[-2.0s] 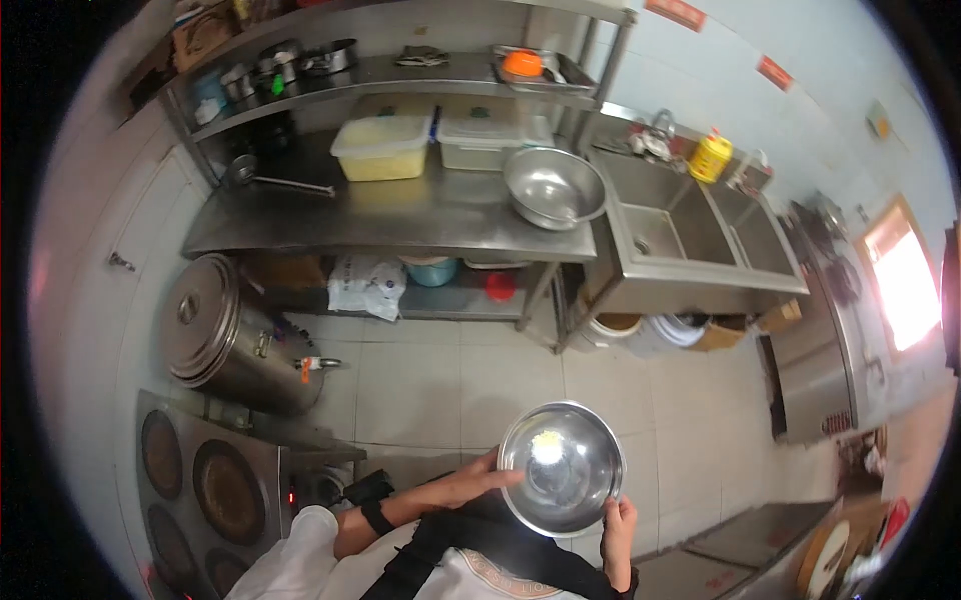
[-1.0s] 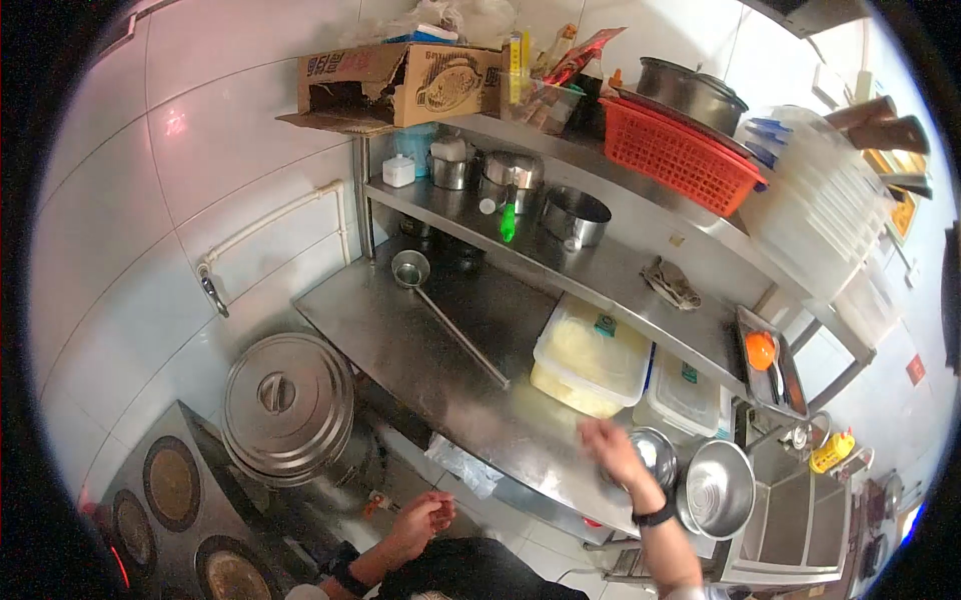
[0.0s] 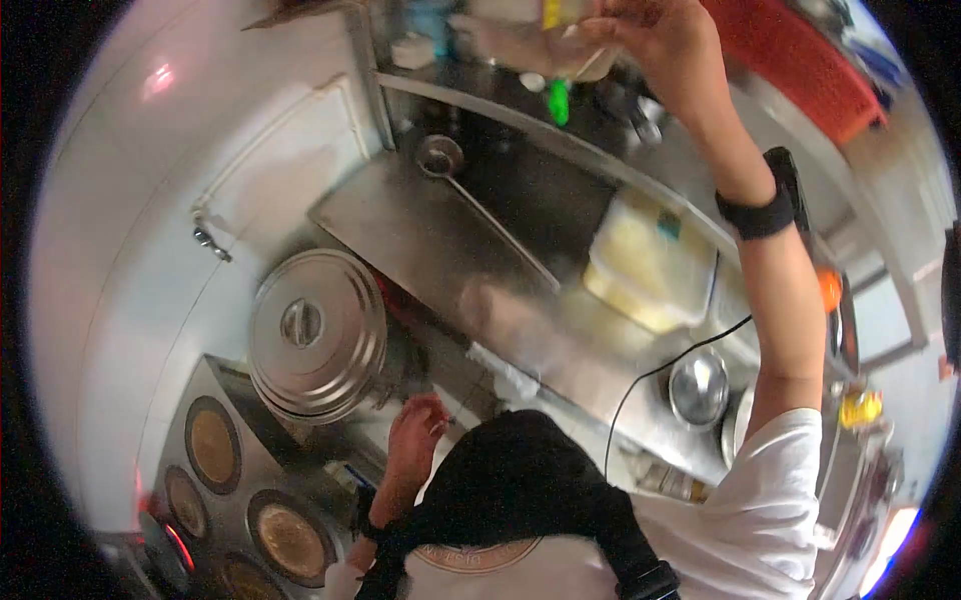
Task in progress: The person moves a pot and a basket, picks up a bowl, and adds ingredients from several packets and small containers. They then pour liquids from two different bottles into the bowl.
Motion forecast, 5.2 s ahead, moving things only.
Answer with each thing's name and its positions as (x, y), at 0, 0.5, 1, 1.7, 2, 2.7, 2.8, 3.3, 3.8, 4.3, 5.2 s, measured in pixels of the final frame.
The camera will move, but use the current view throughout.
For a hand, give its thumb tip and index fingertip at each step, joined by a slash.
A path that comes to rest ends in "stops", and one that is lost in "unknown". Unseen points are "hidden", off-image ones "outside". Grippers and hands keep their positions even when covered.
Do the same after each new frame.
clear round plastic tub: (538, 42) (559, 407) (621, 377) (611, 374) stops
large red seasoning packet: (665, 130) (622, 332) (658, 314) stops
gold seasoning pouch: hidden (573, 352) (631, 345) stops
small yellow and brown spice packet: hidden (561, 406) (628, 379) (689, 374) (705, 392) (735, 416) (738, 418) (730, 420) (738, 421) (699, 420) (682, 393)
small yellow and blue spice packet: hidden (541, 357) (620, 360) hidden hidden (637, 376) stops
left hand: (433, 414)/(437, 404) (516, 390)/(525, 392) (620, 392)/(625, 380) (683, 364)/(685, 357) (704, 360)/(702, 353) (647, 353)/(651, 348) (635, 361)/(640, 355) (638, 375)/(643, 372) (640, 378)/(645, 376) (702, 386)/(717, 374) (651, 333)/(658, 330)
right hand: (606, 30)/(615, 6) (595, 432)/(598, 429) (646, 402)/(654, 390) (680, 391)/(690, 380) (698, 412)/(706, 402) (735, 434)/(743, 432) (736, 436)/(743, 434) (732, 438)/(738, 436) (736, 438)/(742, 437) (698, 434)/(705, 426) (668, 407)/(682, 405)

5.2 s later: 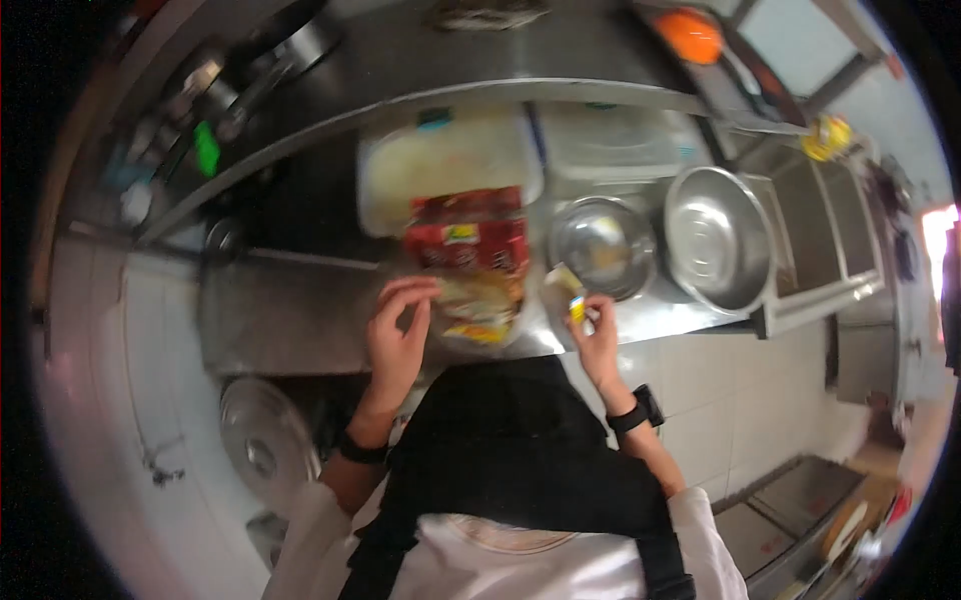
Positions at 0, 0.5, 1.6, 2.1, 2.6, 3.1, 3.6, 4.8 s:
gold seasoning pouch: (479, 295) (479, 295) (479, 295) (479, 295) (479, 295) (479, 295) (479, 295) (677, 233)
small yellow and brown spice packet: (569, 295) (542, 298) (537, 285) stops
small yellow and blue spice packet: (479, 331) (479, 331) (634, 274) (645, 253) (647, 257) (590, 333) (554, 283) (544, 279)
left hand: (432, 302)/(438, 293) (460, 340)/(458, 324) (463, 338)/(467, 337) (463, 356)/(465, 355) (459, 352)/(461, 351) (482, 349)/(485, 344) (450, 326)/(438, 299) (397, 291)/(401, 278)
right hand: (564, 320)/(580, 306) (557, 322)/(568, 305) (654, 309)/(656, 255) (670, 269)/(665, 231) (656, 283)/(665, 246) (582, 345)/(588, 308) (570, 315)/(568, 290) (666, 290)/(677, 263)

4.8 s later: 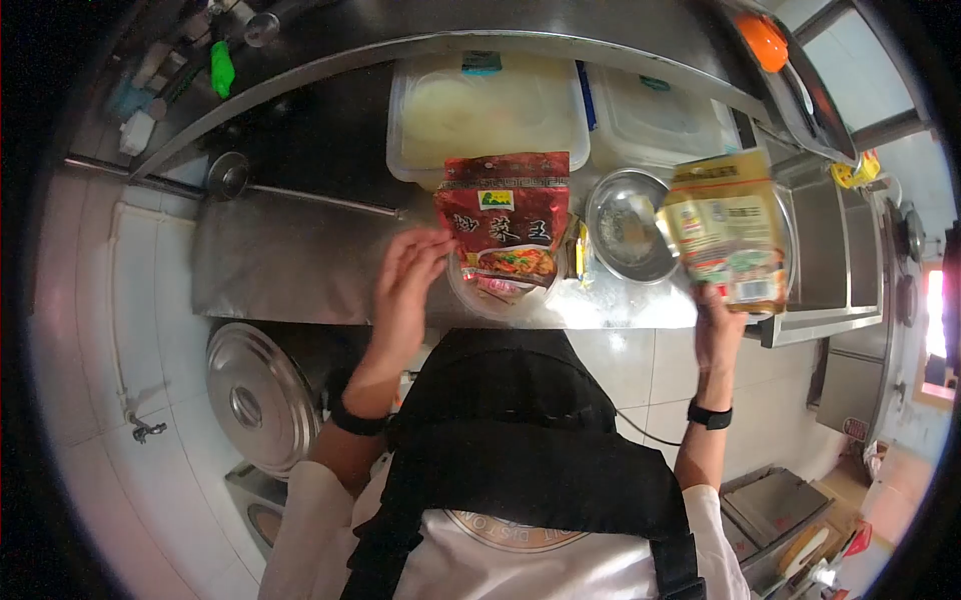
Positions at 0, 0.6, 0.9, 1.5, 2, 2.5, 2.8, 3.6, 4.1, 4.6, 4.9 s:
large red seasoning packet: (505, 219) (505, 219) (505, 219) (528, 221) (510, 206) (398, 151) (423, 183) (486, 145) (744, 205) (690, 224) (696, 230)
gold seasoning pouch: (724, 232) (743, 233) (746, 237) (750, 255) (713, 291) (408, 233) (365, 271) (409, 238) (375, 266) (382, 220) (385, 220)
left hand: (431, 248)/(435, 233) (428, 279)/(431, 268) (436, 275)/(439, 263) (449, 234)/(432, 205) (442, 210)/(440, 198) (347, 269)/(350, 245) (305, 318)/(313, 282) (361, 273)/(369, 237) (346, 261)/(358, 250) (361, 219)/(358, 211) (361, 220)/(359, 211)
right hand: (706, 288)/(718, 263) (735, 278)/(747, 261) (732, 285)/(745, 267) (725, 301)/(716, 280) (689, 311)/(670, 279) (443, 304)/(434, 273) (394, 318)/(382, 297) (516, 287)/(493, 264) (734, 301)/(737, 284) (724, 293)/(726, 284) (724, 302)/(726, 292)

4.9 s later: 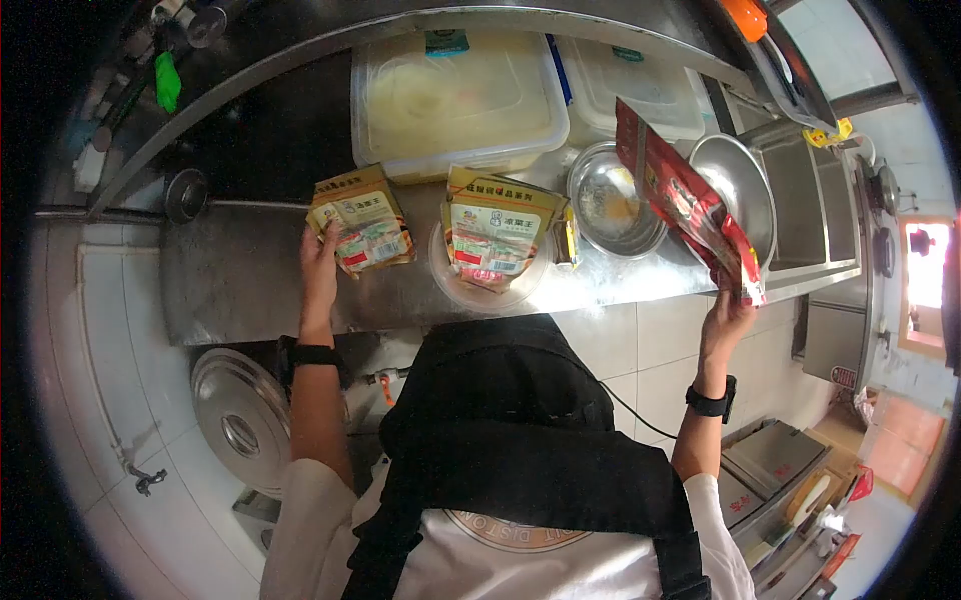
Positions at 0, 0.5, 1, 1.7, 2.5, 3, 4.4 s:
large red seasoning packet: (686, 202) (731, 213) (310, 222) (473, 399) (674, 90) (529, 116) (519, 208)
gold seasoning pouch: (497, 226) (497, 226) (497, 226) (496, 232) (633, 219) (702, 217) (714, 213)
left hand: (335, 224)/(330, 214) (362, 248)/(338, 225) (351, 278)/(352, 266) (435, 344)/(452, 327) (614, 257)/(602, 230) (514, 231)/(507, 204) (431, 261)/(426, 237)
right hand: (720, 272)/(721, 263) (687, 283)/(677, 266) (520, 259)/(529, 230) (505, 324)/(501, 316) (610, 303)/(595, 252) (675, 266)/(676, 245) (718, 262)/(729, 247)

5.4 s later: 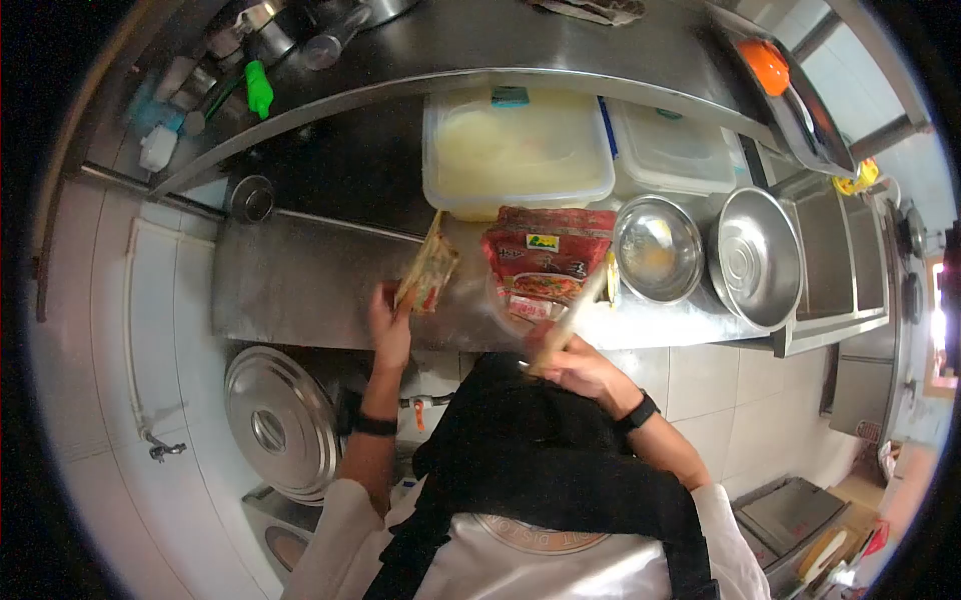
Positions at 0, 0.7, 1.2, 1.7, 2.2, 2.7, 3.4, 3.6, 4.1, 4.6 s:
clear round plastic tub: (535, 310) (535, 310) (535, 310) (535, 310) (535, 310) (512, 273) (473, 309) (417, 280) stops
large red seasoning packet: (548, 255) (548, 255) (548, 255) (548, 255) (548, 255) (540, 200) (439, 230) (367, 215) stops
gold seasoning pouch: (428, 270) (537, 270) (532, 270) hidden hidden hidden hidden hidden hidden hidden
gold seasoning pouch: (571, 318) (558, 267) (549, 264) (549, 264) (549, 264) (510, 261) (464, 258) (400, 236) stops
small yellow and brown spice packet: (604, 280) (604, 280) (602, 281) (638, 299) (535, 296) (567, 262) (485, 288) (429, 257) stops
small yellow and blue spice packet: (613, 279) (613, 279) (611, 282) (634, 279) (539, 278) hidden hidden hidden hidden hidden
left hand: (408, 288)/(400, 280) (513, 287)/(509, 261) (497, 278)/(486, 266) (495, 276)/(482, 264) (492, 289)/(471, 263) (498, 309)/(510, 306) (465, 328)/(478, 321) (459, 329)/(472, 321) (298, 417)/(304, 397) unknown
right hand: (550, 357)/(534, 335) (527, 306)/(516, 302) (604, 297)/(630, 263) (653, 308)/(659, 278) (554, 304)/(548, 267) (554, 305)/(587, 256) (648, 197)/(658, 192) (147, 97)/(155, 40) unknown

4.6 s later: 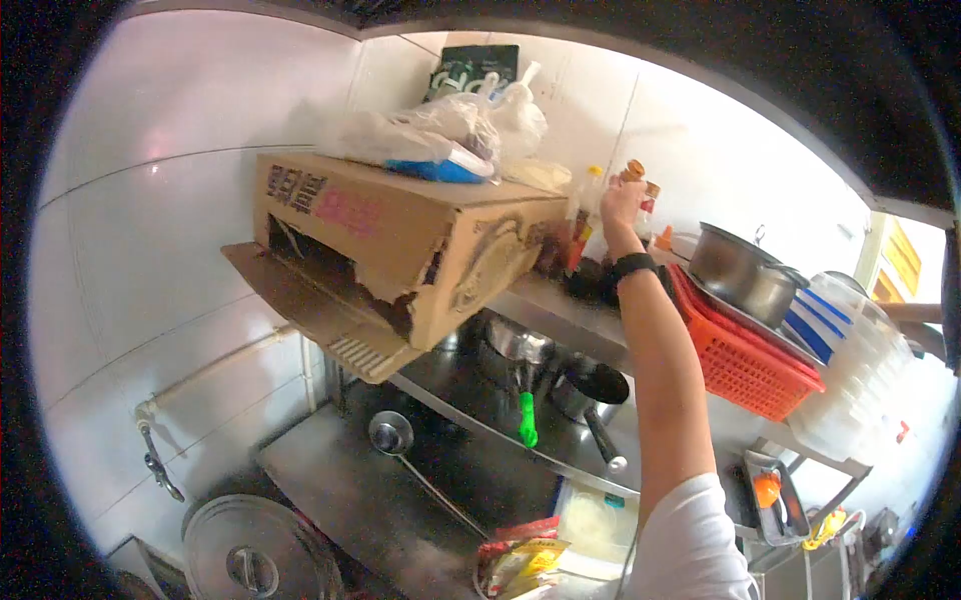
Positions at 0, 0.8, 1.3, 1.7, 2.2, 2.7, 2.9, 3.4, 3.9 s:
dark sauce bottle with orange cap: (641, 352) (664, 577) outside outside outside outside outside outside outside

